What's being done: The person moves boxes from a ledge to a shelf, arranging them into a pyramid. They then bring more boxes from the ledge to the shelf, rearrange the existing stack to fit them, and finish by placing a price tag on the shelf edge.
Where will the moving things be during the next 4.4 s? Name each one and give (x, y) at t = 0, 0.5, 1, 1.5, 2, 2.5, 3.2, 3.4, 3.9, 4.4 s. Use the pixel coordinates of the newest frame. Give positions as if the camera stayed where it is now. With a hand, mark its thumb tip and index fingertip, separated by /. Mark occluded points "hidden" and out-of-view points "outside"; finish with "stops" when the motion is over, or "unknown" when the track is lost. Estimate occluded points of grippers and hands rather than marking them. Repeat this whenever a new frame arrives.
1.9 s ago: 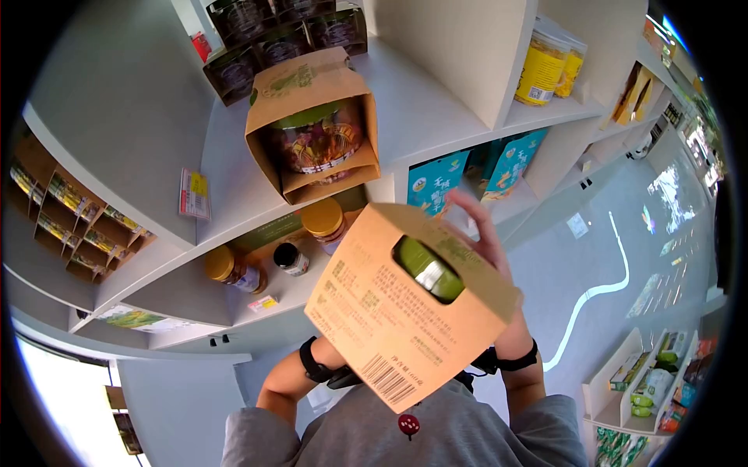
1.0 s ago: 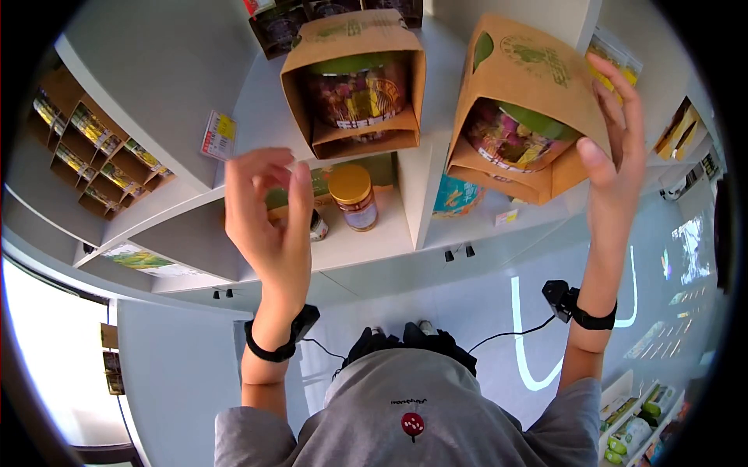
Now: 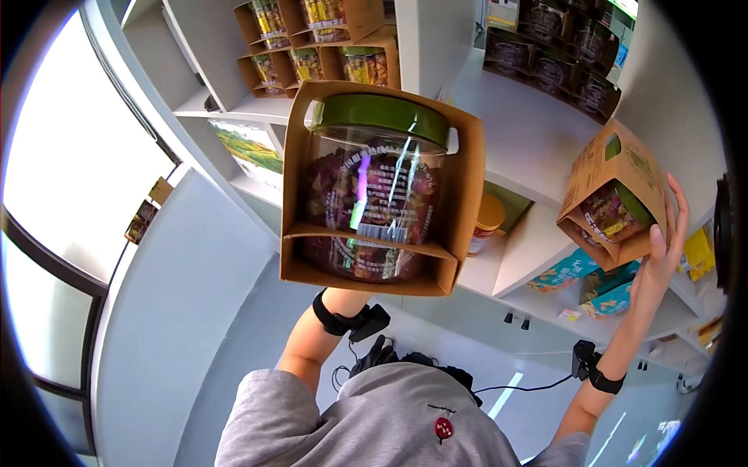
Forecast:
kraft box with green-lidded jar: (615, 196) (611, 194) (611, 193) (610, 190) (620, 183) (617, 178) (590, 143) (589, 140) stops
kraft box with green-lidded jar: (381, 187) (375, 203) (363, 203) (356, 200) (538, 142) (543, 126) (517, 109) stops
left hand: (412, 174)/(412, 203) (407, 189)/(408, 219) (398, 183)/(407, 215) (414, 204)/(424, 208) (467, 122)/(468, 118) (499, 142)/(485, 144) (473, 126)/(458, 142) (471, 128)/(458, 136) (491, 171)/(492, 156) (505, 199)/(513, 173)
right hand: (655, 220)/(670, 177) (653, 216)/(667, 175) (654, 211)/(666, 172) (650, 204)/(662, 168) (649, 190)/(661, 157) (608, 216)/(653, 161) (569, 175)/(615, 131) (567, 171)/(611, 130) (568, 170)/(611, 132) (579, 172)/(627, 137)

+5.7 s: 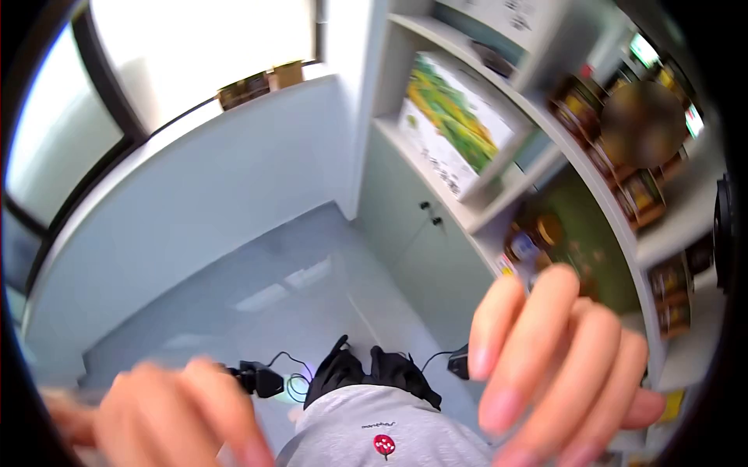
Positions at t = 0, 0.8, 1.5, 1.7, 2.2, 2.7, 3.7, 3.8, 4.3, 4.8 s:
kraft box with green-lidded jar: (233, 95) (233, 95) (233, 95) (233, 95) (234, 93) (218, 79) (442, 350) (478, 378) (623, 412) (673, 361)
right hand: (649, 323)/(609, 268) outside/(295, 2) (229, 14)/(229, 11) (216, 21)/(216, 17) (224, 68)/(225, 64) (237, 60)/(247, 59) (412, 387)/(481, 397) (458, 417)/(511, 419) (623, 442)/(619, 432) (663, 383)/(679, 382)

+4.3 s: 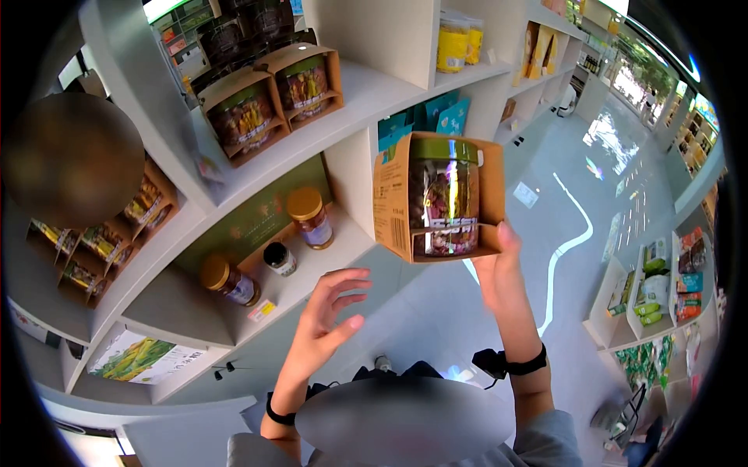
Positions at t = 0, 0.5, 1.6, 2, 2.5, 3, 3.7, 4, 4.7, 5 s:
kraft box with green-lidded jar: (439, 196) (382, 83) (359, 63) (358, 56) (358, 57) (356, 56) (366, 65) stops
left hand: (361, 318)/(355, 271) (354, 234)/(339, 217) (281, 104)/(274, 121) (283, 108)/(274, 119) (281, 106)/(275, 115) (283, 107)/(274, 114) (320, 427)/(311, 425) outside outside outside
right hand: (493, 223)/(475, 188) (415, 100)/(425, 54) (347, 93)/(357, 85) (331, 89)/(351, 87) (333, 87)/(350, 89) (334, 85)/(345, 86) (323, 334)/(313, 332) (275, 437)/(268, 436) outside outside

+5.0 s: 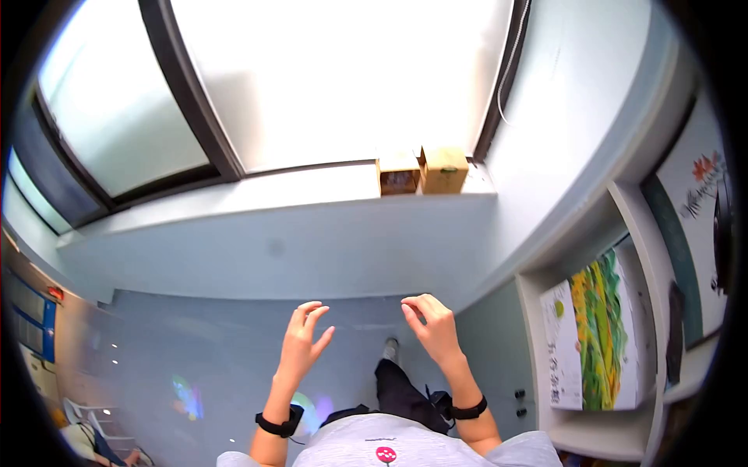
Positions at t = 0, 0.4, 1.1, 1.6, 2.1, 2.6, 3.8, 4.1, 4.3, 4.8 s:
kraft box with green-lidded jar: (399, 172) (399, 172) (391, 166) (404, 224) outside hidden hidden hidden hidden hidden
left hand: (333, 328)/(327, 308) (380, 206)/(368, 169) (381, 167)/(379, 126) (380, 219)/(401, 168) outside unknown
right hand: (407, 307)/(409, 305) (410, 201)/(411, 200) (414, 198)/(418, 195) (402, 258)/(424, 252) outside unknown

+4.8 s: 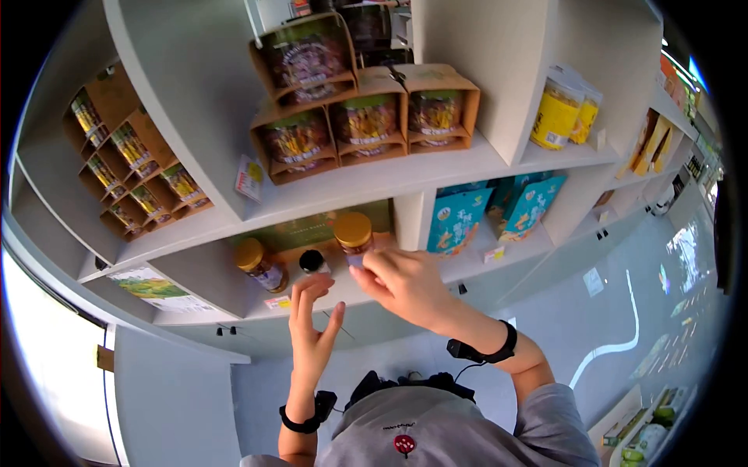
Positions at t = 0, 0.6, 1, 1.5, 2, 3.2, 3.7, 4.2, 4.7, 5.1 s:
left hand: (342, 305)/(331, 284) (342, 354)/(335, 344) (312, 400)/(305, 393) outside/(247, 464) outside (134, 411)/(132, 407) (138, 370)/(137, 364) (139, 371)/(138, 367) (131, 375)/(130, 370) (118, 399)/(115, 397)
right hand: (357, 273)/(376, 274) (413, 328)/(421, 326) (368, 368)/(373, 363) (300, 437)/(308, 431) outside/(260, 466) (158, 395)/(165, 393) (179, 380)/(186, 381) (179, 381)/(186, 384) (169, 378)/(175, 378) (144, 376)/(148, 375)

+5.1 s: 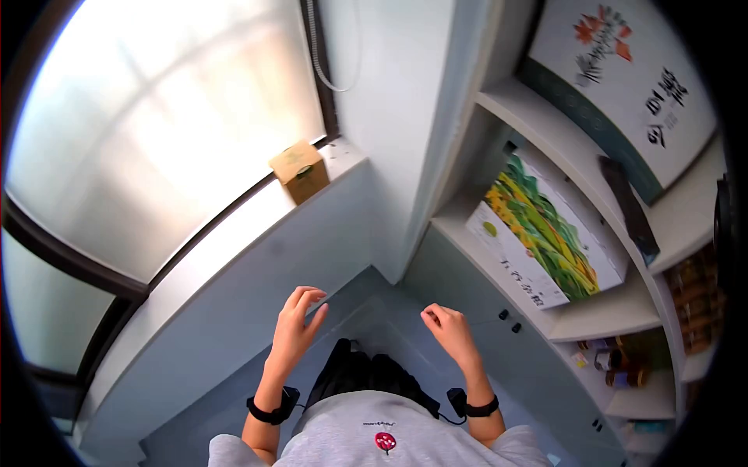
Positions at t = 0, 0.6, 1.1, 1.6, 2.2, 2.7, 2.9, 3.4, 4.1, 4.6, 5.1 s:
kraft box with green-lidded jar: (300, 172) (300, 172) (305, 172) (301, 172) (377, 255) (498, 458) outside (597, 447) (624, 418) (590, 418) (583, 410)
left hand: (326, 307)/(323, 297) (278, 208)/(268, 192) (292, 185)/(275, 167) (299, 184)/(279, 161) (368, 290)/(356, 239) outside/(505, 455) outside/(533, 455) (589, 465)/(608, 438) (622, 447)/(639, 410) (598, 445)/(598, 418) (587, 431)/(592, 405)
right hand: (423, 315)/(429, 316) (335, 213)/(340, 212) (303, 165)/(319, 158) (292, 163)/(308, 160) (376, 273)/(403, 277) outside outside outside/(611, 463) (620, 447)/(639, 425) (601, 449)/(621, 417) (591, 432)/(603, 416)

